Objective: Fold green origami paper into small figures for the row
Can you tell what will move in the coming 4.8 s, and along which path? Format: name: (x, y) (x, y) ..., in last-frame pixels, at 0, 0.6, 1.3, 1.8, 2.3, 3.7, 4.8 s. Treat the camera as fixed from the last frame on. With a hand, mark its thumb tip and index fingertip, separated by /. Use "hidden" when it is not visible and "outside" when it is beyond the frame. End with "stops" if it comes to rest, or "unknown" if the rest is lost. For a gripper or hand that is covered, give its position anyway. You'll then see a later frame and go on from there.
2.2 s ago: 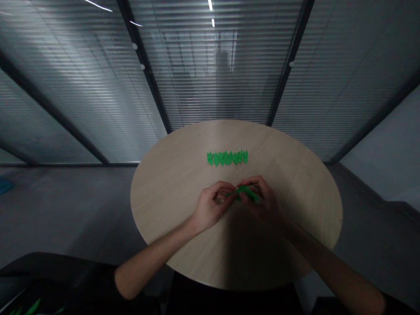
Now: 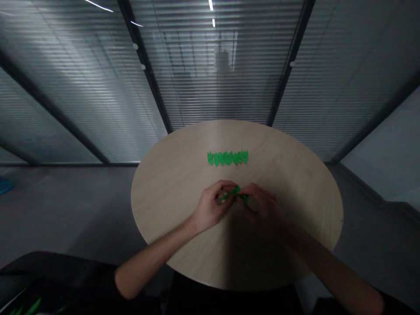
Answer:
green folded origami paper: (236, 192) (238, 192) (239, 191) (246, 191) stops
left hand: (235, 196)/(235, 187) (238, 194)/(235, 194) (239, 196)/(238, 197) (239, 197)/(240, 198) (242, 200)/(244, 198) (241, 195)/(244, 201) (241, 197)/(240, 189)
right hand: (240, 202)/(238, 198) (242, 202)/(239, 199) (242, 198)/(241, 198) (243, 192)/(246, 194) stops

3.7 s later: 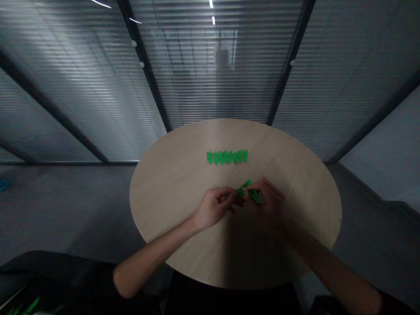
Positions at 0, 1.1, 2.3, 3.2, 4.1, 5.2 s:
green folded origami paper: (247, 190) (246, 189) (227, 192) (224, 192) stops
left hand: (240, 194)/(244, 200) (240, 196)/(239, 188) (232, 194)/(234, 192) (234, 192)/(233, 191) (230, 189)/(228, 189) (230, 191)/(230, 190)
right hand: (245, 192)/(247, 195) (243, 191)/(245, 193) (241, 194)/(240, 191) (240, 193)/(241, 194) (238, 196)/(238, 193) (241, 192)/(240, 191)

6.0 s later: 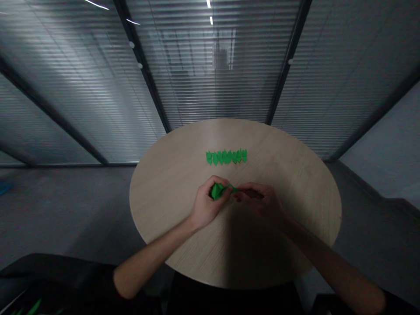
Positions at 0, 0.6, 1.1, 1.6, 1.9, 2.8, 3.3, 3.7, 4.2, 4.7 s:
right hand: (237, 196)/(236, 193) (238, 195)/(235, 192) (238, 192)/(239, 194) (239, 194)/(239, 195) (238, 195)/(239, 197) (238, 193)/(240, 198) (236, 195)/(238, 199) (237, 194)/(239, 198) (236, 194)/(239, 201) (235, 196)/(238, 201)

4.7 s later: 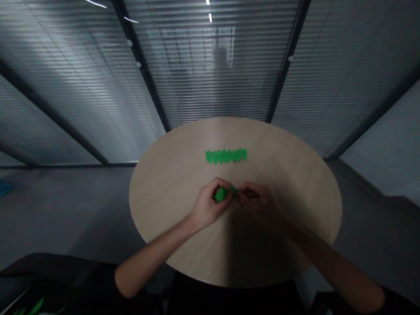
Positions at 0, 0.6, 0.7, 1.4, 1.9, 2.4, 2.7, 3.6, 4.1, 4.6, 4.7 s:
green folded origami paper: (222, 193) (225, 193) (226, 193) (228, 192) (230, 188) (233, 188) (235, 192) (239, 189) stops
left hand: (232, 193)/(229, 192) (232, 201)/(233, 191) (233, 202)/(234, 190) (231, 204)/(236, 190) (234, 195)/(234, 186) (231, 185)/(230, 185) (234, 190)/(230, 186) (235, 192)/(237, 191) (233, 190)/(231, 183) (232, 188)/(233, 188) (233, 190)/(233, 190)
right hand: (235, 195)/(238, 200) (235, 194)/(234, 199) (237, 194)/(236, 200) (236, 195)/(235, 199) (237, 191)/(236, 196) (243, 185)/(239, 183) (237, 192)/(237, 186) (237, 191)/(238, 188) stops

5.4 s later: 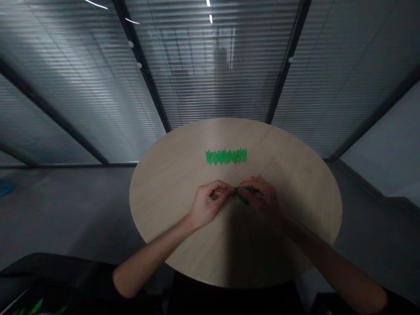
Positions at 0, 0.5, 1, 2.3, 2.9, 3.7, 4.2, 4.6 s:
right hand: (239, 190)/(239, 194) (240, 189)/(241, 194) (241, 187)/(241, 193) (243, 184)/(243, 176) (236, 193)/(237, 196) (239, 191)/(241, 198) (238, 194)/(239, 198) (236, 198)/(240, 202)

